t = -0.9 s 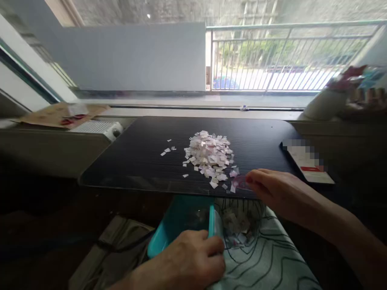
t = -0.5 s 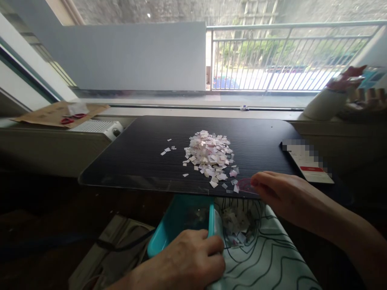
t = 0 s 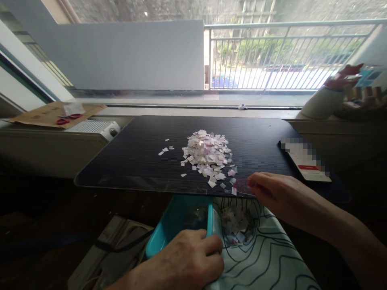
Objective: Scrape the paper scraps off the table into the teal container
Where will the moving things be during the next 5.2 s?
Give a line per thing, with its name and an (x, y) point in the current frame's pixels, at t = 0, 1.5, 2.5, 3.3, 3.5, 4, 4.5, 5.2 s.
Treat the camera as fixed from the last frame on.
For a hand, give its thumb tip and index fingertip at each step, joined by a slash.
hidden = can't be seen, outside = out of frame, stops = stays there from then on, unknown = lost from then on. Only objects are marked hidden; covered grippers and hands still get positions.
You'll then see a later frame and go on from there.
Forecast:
translucent pink protractor: (243, 186) (249, 177) (240, 188) (234, 194) (235, 184) (233, 195) (242, 187) (229, 182)
teal plastic container: (181, 227) (209, 228) (210, 227) (209, 228) (210, 226) (209, 227) stops
bin lined with striped mint cloth: (255, 246) (281, 243) (283, 243) (281, 243) (282, 241) (280, 243) (281, 240) (277, 238)
left hand: (211, 284)/(209, 282) outside/(244, 288) outside/(243, 289) outside/(244, 287) outside/(244, 286) outside/(243, 284) outside/(242, 284) outside/(239, 282)
right hand: (252, 186)/(258, 196) (258, 181)/(253, 181) (249, 191)/(244, 193) (245, 194)/(246, 200) (241, 187)/(240, 190) (247, 194)/(247, 201) (244, 187)/(251, 193) (236, 186)/(237, 193)

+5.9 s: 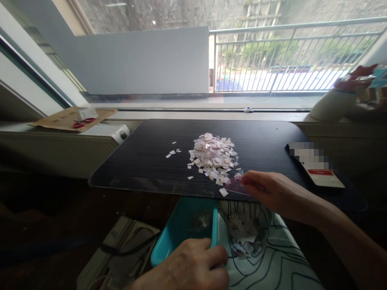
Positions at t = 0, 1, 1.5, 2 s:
translucent pink protractor: (237, 185) (249, 174) (253, 177) (244, 184)
right hand: (248, 186)/(247, 191) (257, 176)/(255, 179) (257, 180)/(257, 184) (254, 183)/(254, 186)

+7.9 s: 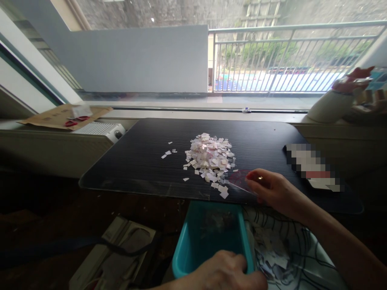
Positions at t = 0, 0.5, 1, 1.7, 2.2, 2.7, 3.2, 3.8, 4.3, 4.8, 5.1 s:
translucent pink protractor: (241, 180) (236, 179) (250, 181) (252, 178) (258, 201) (259, 190) (252, 182) (230, 191) (226, 174) (228, 190) (233, 178)
teal plastic container: hidden (212, 238) (200, 235) (192, 234) (189, 237) (194, 232) (200, 228) (201, 228) (205, 229) (202, 228) (201, 228)
bin lined with striped mint cloth: hidden (289, 252) (275, 251) (267, 254) (270, 264) (278, 255) (281, 250) (282, 253) (287, 252) stops
right hand: (246, 183)/(244, 185) (246, 180)/(247, 184) (250, 178)/(252, 185) (260, 177)/(254, 181) (269, 201)/(261, 204) (271, 197)/(266, 203) (264, 188)/(257, 193) (243, 196)/(236, 203) (236, 184)/(229, 187) (238, 189)/(234, 194) (241, 181)/(238, 186)

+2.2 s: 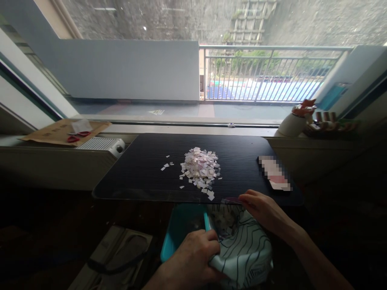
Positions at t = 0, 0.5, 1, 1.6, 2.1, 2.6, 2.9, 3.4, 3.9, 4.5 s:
translucent pink protractor: (233, 201) (231, 186) (225, 176) (208, 180) (207, 174) (207, 185) (211, 178) (215, 175) (221, 168) (221, 168)
teal plastic container: (186, 230) (190, 226) (194, 223) (195, 223) (198, 224) (196, 224) (195, 223) stops
bin lined with striped mint cloth: (241, 242) (246, 236) (248, 233) (249, 234) (252, 233) (251, 234) (250, 233) (248, 235) stops
left hand: (225, 279)/(214, 263) (230, 275)/(218, 257) (237, 268)/(223, 250) (234, 270)/(222, 249) (240, 276)/(224, 252) (239, 274)/(224, 252) (240, 273)/(223, 252) (236, 273)/(221, 253) stops
right hand: (242, 200)/(237, 203) (243, 197)/(241, 202) (238, 191)/(234, 195) (224, 198)/(219, 203) (219, 189)/(214, 191) (221, 193)/(218, 196) (223, 187)/(222, 190) (227, 181)/(225, 179) (219, 191)/(210, 194) (224, 196)/(215, 199)

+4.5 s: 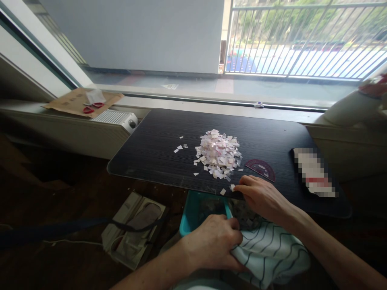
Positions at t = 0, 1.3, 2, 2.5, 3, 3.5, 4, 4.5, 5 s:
translucent pink protractor: (261, 168) (261, 168) (261, 168) (261, 168) (261, 168) (259, 165) (248, 177) (237, 175) (237, 186)
left hand: (251, 277)/(234, 248) (252, 276)/(235, 249) (253, 277)/(235, 248) (253, 278)/(234, 249) (250, 276)/(234, 248) (248, 274)/(233, 250) (242, 270)/(229, 249) stops
right hand: (243, 190)/(232, 191) (238, 178)/(235, 183) (244, 175)/(237, 178) (244, 172)/(238, 174) (245, 170)/(242, 172) (258, 171)/(261, 164) (252, 180)/(246, 179) (243, 177)/(236, 176) (243, 183)/(235, 184)

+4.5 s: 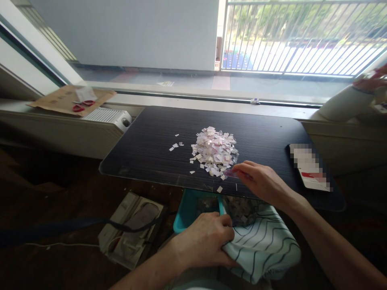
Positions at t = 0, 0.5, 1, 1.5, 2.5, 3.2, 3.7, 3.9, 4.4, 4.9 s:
translucent pink protractor: (233, 172) (234, 183) (226, 183) (250, 183) (267, 193) (239, 169) (229, 188) (236, 178) (231, 186) (230, 187)
bin lined with striped mint cloth: (259, 234) (259, 233) (259, 234) (258, 236) (260, 237) (268, 238) stops
small white paper scrap: (220, 189) (220, 189) (220, 189) (236, 189) hidden hidden hidden hidden hidden hidden
left hand: (239, 270)/(227, 246) (240, 269)/(228, 245) (241, 271)/(229, 247) (235, 265)/(228, 246) (241, 266)/(230, 247) (250, 275)/(232, 245) stops
right hand: (240, 174)/(233, 174) (240, 180)/(232, 182) (234, 182)/(226, 183) (250, 184)/(243, 186) (267, 192)/(260, 193) (241, 173)/(236, 172) (238, 186)/(231, 186) stops

